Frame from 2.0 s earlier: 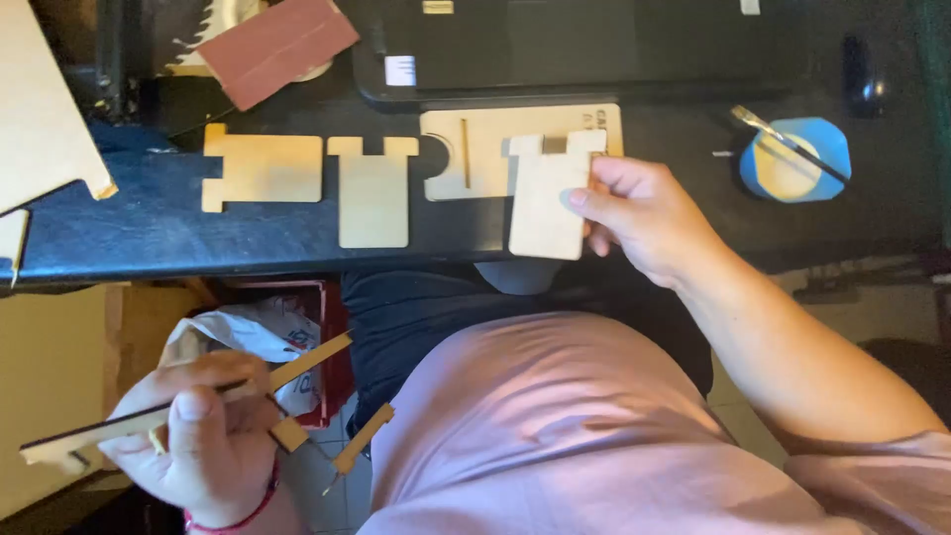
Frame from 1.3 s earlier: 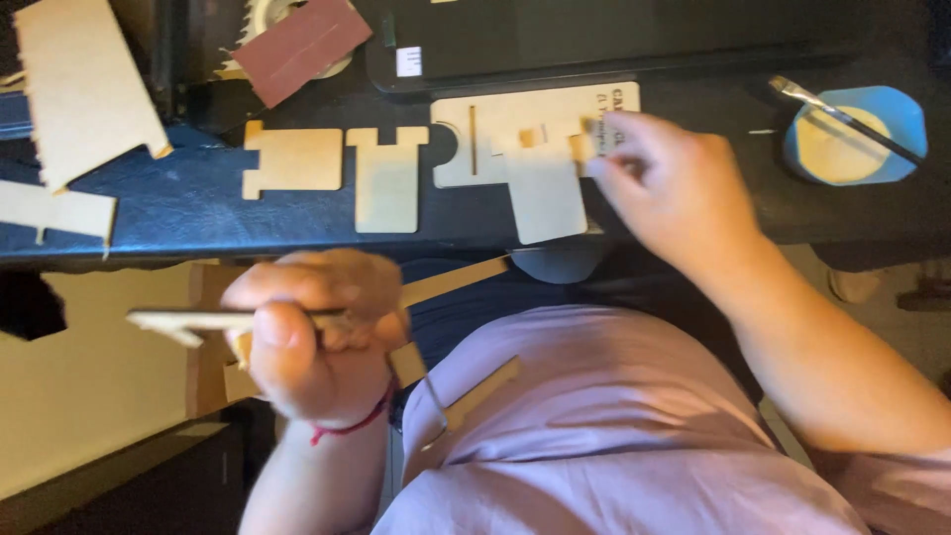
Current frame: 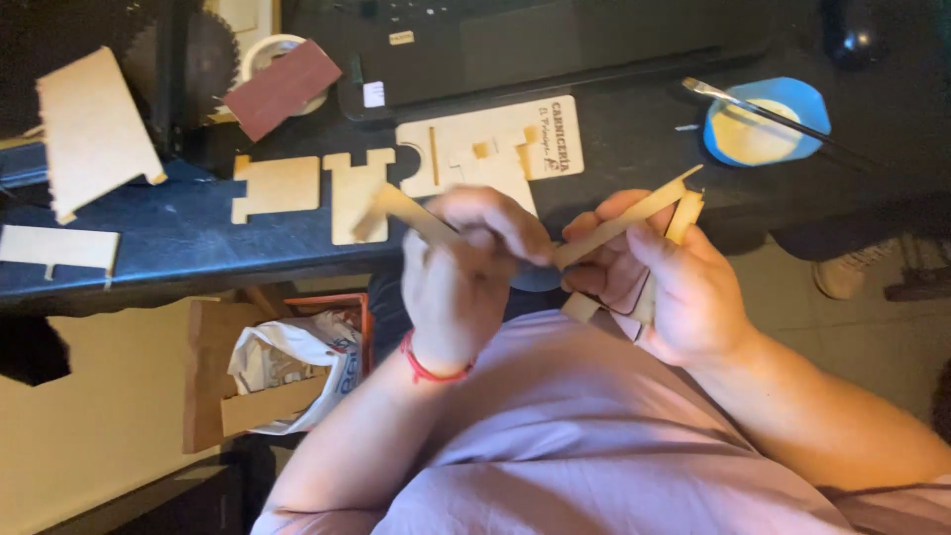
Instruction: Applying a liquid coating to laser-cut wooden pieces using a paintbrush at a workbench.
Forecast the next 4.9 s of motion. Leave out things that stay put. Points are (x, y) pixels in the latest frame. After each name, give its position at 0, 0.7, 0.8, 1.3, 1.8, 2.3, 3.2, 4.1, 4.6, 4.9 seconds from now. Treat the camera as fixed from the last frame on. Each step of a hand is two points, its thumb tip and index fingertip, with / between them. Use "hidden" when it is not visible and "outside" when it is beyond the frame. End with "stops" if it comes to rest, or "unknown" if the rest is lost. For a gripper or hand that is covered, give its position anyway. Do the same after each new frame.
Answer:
thin wooden scrap strips: (550, 256) (606, 278) (550, 261) (650, 314) (636, 303) (637, 282) (675, 266) hidden hidden hidden
left hand: (514, 259)/(536, 260) (600, 257)/(636, 250) (539, 229)/(570, 227) (633, 321)/(633, 324) (640, 310)/(608, 341) (640, 323)/(634, 245) (635, 299)/(639, 269) unknown
right hand: (638, 229)/(603, 215) (616, 278)/(606, 268) (673, 258)/(634, 232) (793, 235)/(717, 287) (737, 250)/(683, 254) (651, 285)/(618, 263) (658, 294)/(642, 269) unknown

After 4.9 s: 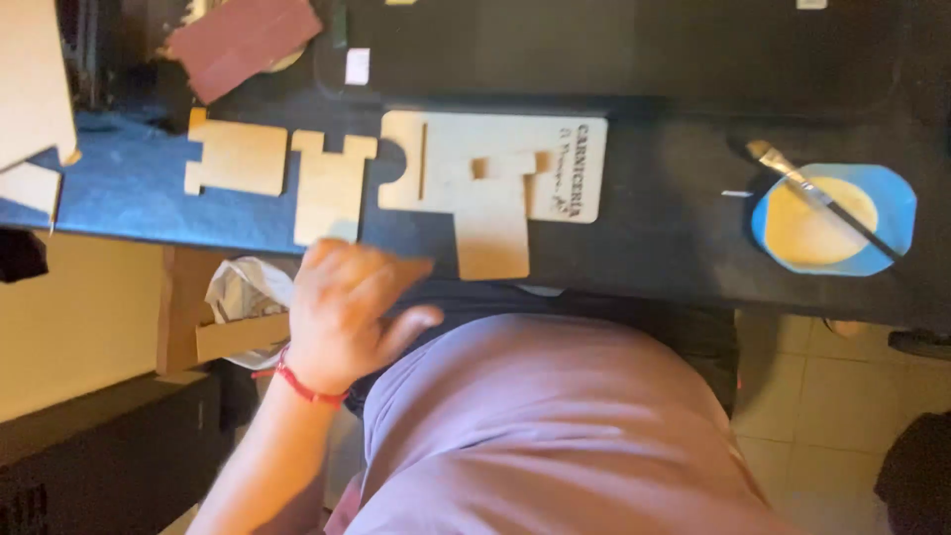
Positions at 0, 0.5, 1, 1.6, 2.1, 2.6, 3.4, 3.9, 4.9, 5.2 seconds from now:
notched wooden panel with two tabs: (490, 221) (473, 230) (510, 341) (145, 345) (81, 407) (66, 417) (46, 431) (20, 446) outside outside
reddish sandpaper sheet: (244, 42) (244, 42) (244, 42) (224, 34) (153, 17) (44, 365) (193, 381) (88, 392) (181, 429) (164, 408)
left hand: (441, 324)/(433, 269) (459, 307)/(460, 173) (494, 460)/(499, 348) (102, 386)/(117, 361) outside/(16, 419) outside outside outside outside outside

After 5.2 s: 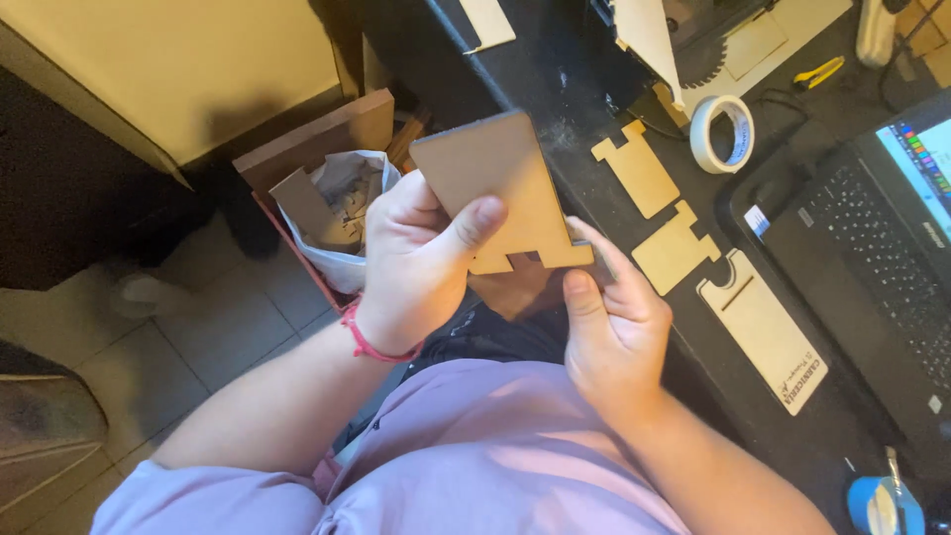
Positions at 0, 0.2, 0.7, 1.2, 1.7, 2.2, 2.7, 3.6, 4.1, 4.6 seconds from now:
notched wooden panel with two tabs: (495, 193) (513, 197) (510, 193) (529, 252) (497, 260) (438, 258) (435, 203) (394, 254) (383, 224) (384, 245)
reddish sandpaper sheet: (538, 282) (574, 261) (578, 240) (590, 249) (545, 237) (506, 290) (471, 259) (439, 233) (457, 243) (454, 196)
left hand: (493, 210)/(495, 182) (508, 210)/(507, 195) (507, 201)/(495, 191) (535, 259)/(489, 269) (499, 247)/(471, 280) (433, 267)/(379, 275) (371, 279)/(397, 208) (385, 265)/(373, 283) (360, 242)/(360, 252) (398, 251)/(412, 239)
right hand: (571, 275)/(575, 223) (589, 275)/(595, 207) (597, 248)/(602, 208) (601, 256)/(581, 232) (539, 263)/(515, 239) (538, 289)/(496, 292) (489, 245)/(475, 230) (474, 248)/(437, 233) (488, 263)/(455, 243) (434, 238)/(404, 218)

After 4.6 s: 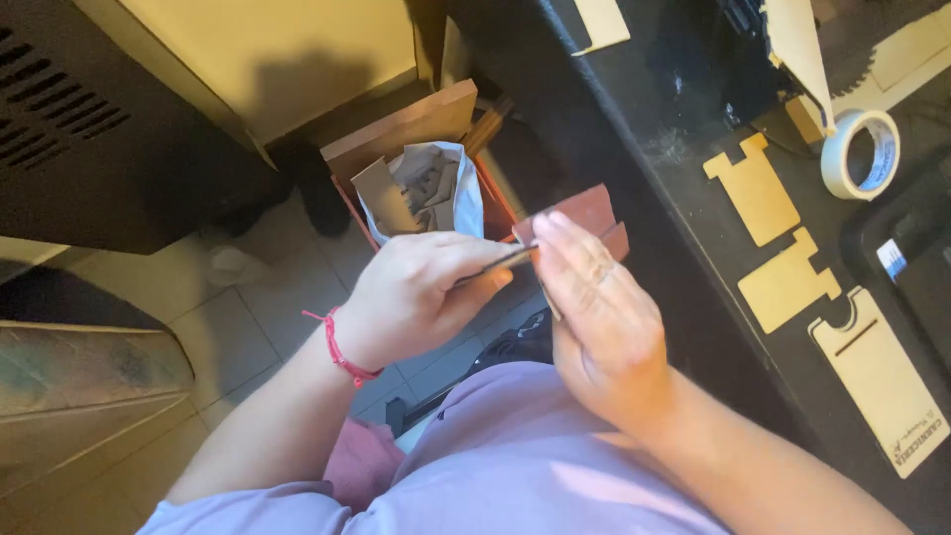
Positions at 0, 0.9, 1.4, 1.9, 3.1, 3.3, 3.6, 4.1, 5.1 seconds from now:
notched wooden panel with two tabs: (487, 267) (510, 255) (491, 255) (472, 270) (488, 283) (494, 297) (485, 309) (495, 309) (508, 334)
reddish sandpaper sheet: (576, 230) (571, 256) (551, 281) (594, 247) (558, 268) (574, 309) (563, 332) (573, 310) (571, 318)
left hand: (501, 275)/(517, 264) (520, 256)/(514, 241) (500, 253)/(462, 257) (469, 272)/(459, 260) (492, 278)/(445, 271) (509, 292)/(457, 286) (515, 299)/(477, 292) (508, 306)/(475, 295) (531, 313)/(489, 314)
right hand: (549, 271)/(522, 251) (586, 267)/(566, 243) (572, 289)/(558, 262) (607, 257)/(590, 233) (610, 288)/(556, 273) (573, 316)/(550, 308) (579, 324)/(555, 345) (578, 308)/(560, 311) (588, 316)/(582, 318)

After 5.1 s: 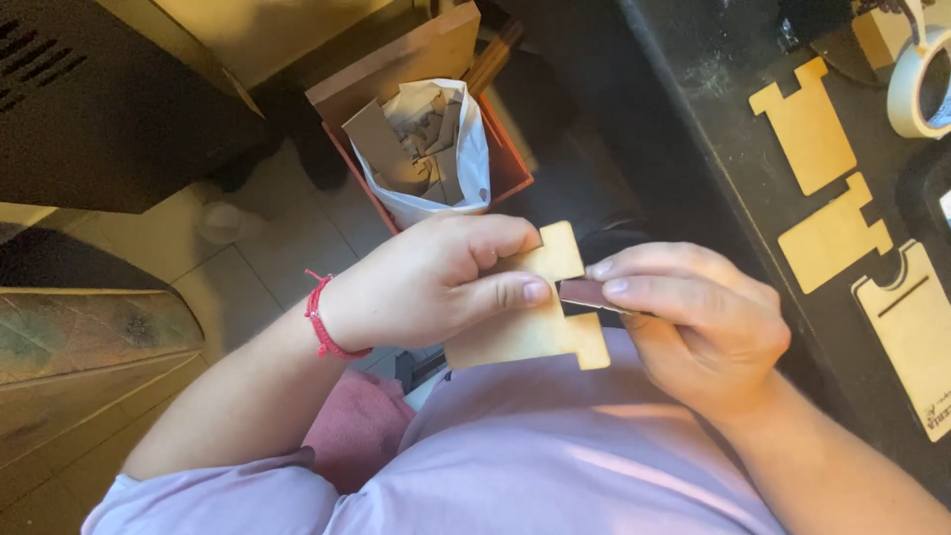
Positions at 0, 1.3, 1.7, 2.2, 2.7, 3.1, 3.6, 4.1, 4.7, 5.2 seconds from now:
notched wooden panel with two tabs: (520, 309) (528, 225) (464, 186) (522, 276) (547, 281) (583, 293) (704, 347) outside outside outside
reddish sandpaper sheet: (597, 296) (558, 215) (567, 215) (664, 50) outside (734, 14) stops
left hand: (547, 286)/(498, 286) (536, 243)/(484, 242) (451, 179)/(401, 199) (520, 282)/(504, 269) (541, 263)/(505, 270) (588, 264)/(576, 264) (758, 341)/(745, 328) outside outside outside
right hand: (615, 289)/(608, 292) (584, 250)/(566, 193) (586, 219)/(567, 183) (747, 35)/(761, 36) (750, 63)/(752, 50) (633, 212)/(625, 136) (713, 373)/(696, 401) outside outside outside

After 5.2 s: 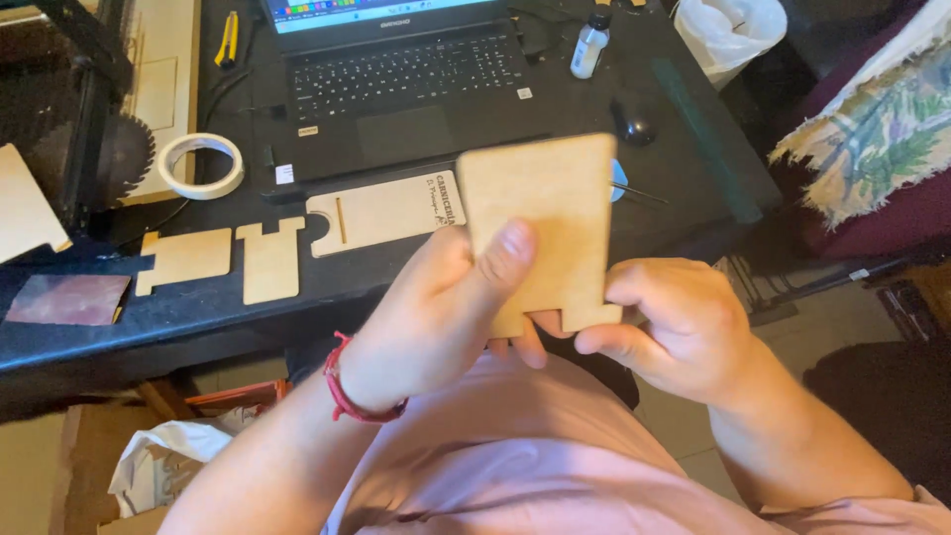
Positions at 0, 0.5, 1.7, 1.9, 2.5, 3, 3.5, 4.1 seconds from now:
notched wooden panel with two tabs: (539, 235) (540, 243) (591, 158) (580, 187) (482, 348) (417, 351) (387, 323) (420, 301)
black-handled paintbrush: (636, 192) (636, 192) hidden hidden hidden hidden (558, 141) (658, 121)
left hand: (526, 232)/(563, 322) (509, 231)/(549, 325) (429, 245)/(457, 326) (516, 296)/(467, 331) (470, 419)/(470, 315) (404, 384)/(393, 306) (400, 367)/(376, 299) (439, 340)/(409, 276)
right hand: (589, 343)/(603, 313) (597, 371)/(622, 315) (641, 248)/(654, 310) (623, 273)/(635, 330) (526, 318)/(533, 341) (459, 310)/(474, 331) (565, 167)/(568, 170) (671, 147)/(666, 134)

